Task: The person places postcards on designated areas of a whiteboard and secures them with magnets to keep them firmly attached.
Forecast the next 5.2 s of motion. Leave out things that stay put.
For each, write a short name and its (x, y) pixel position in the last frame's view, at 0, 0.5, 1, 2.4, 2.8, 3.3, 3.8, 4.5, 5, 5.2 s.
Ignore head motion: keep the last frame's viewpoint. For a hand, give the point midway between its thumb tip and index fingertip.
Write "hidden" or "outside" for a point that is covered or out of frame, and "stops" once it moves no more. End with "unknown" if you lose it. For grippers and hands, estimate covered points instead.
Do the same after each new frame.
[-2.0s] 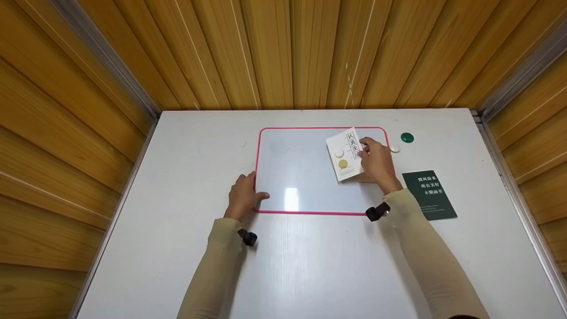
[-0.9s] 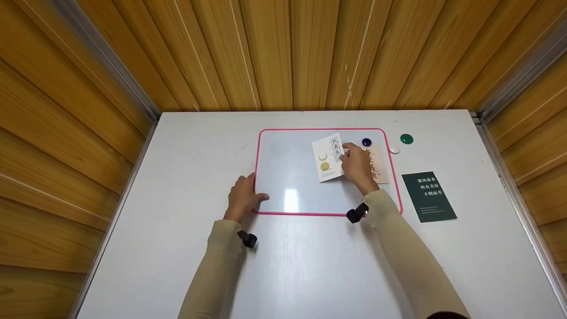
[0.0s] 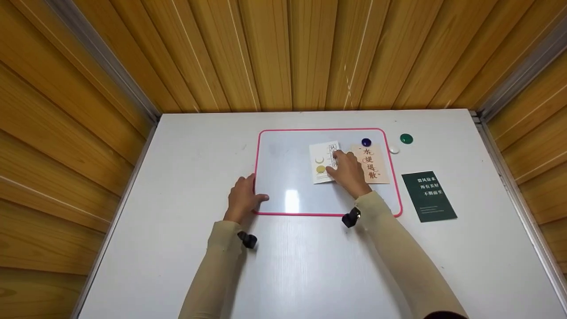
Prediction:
right hand: (335, 165) (333, 168) (333, 168) (333, 170) (334, 166) (334, 157) (334, 154) (342, 151) (356, 148) (363, 147)

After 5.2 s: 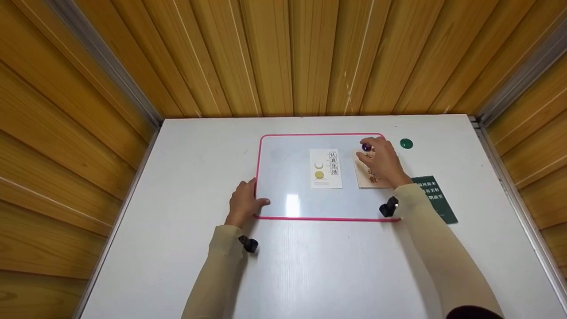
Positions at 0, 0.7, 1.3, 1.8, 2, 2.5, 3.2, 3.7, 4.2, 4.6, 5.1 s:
white round magnet: hidden hidden hidden (395, 154) (395, 153) (395, 153) (395, 152) (391, 147) (385, 143) (376, 142) (365, 141)
right hand: (363, 152) (385, 150) (397, 153) (401, 157) (401, 158) (401, 158) (400, 156) (397, 152) (390, 148) (382, 146) (371, 144)

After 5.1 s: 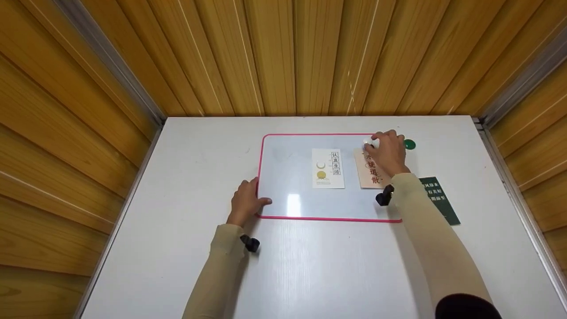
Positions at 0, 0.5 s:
white round magnet: (368, 141) (356, 139)
right hand: (373, 145) (362, 143)

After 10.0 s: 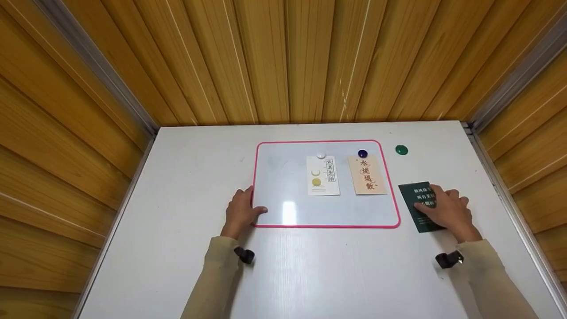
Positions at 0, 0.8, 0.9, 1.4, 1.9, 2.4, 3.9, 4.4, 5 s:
dark green postcard: (425, 206) (425, 206) (425, 206) (425, 206) (424, 204) (423, 203) (418, 184) (408, 178) (384, 174)
right hand: (429, 198) (425, 200) (425, 200) (426, 200) (428, 200) (433, 195) (427, 174) (418, 167) (394, 161)

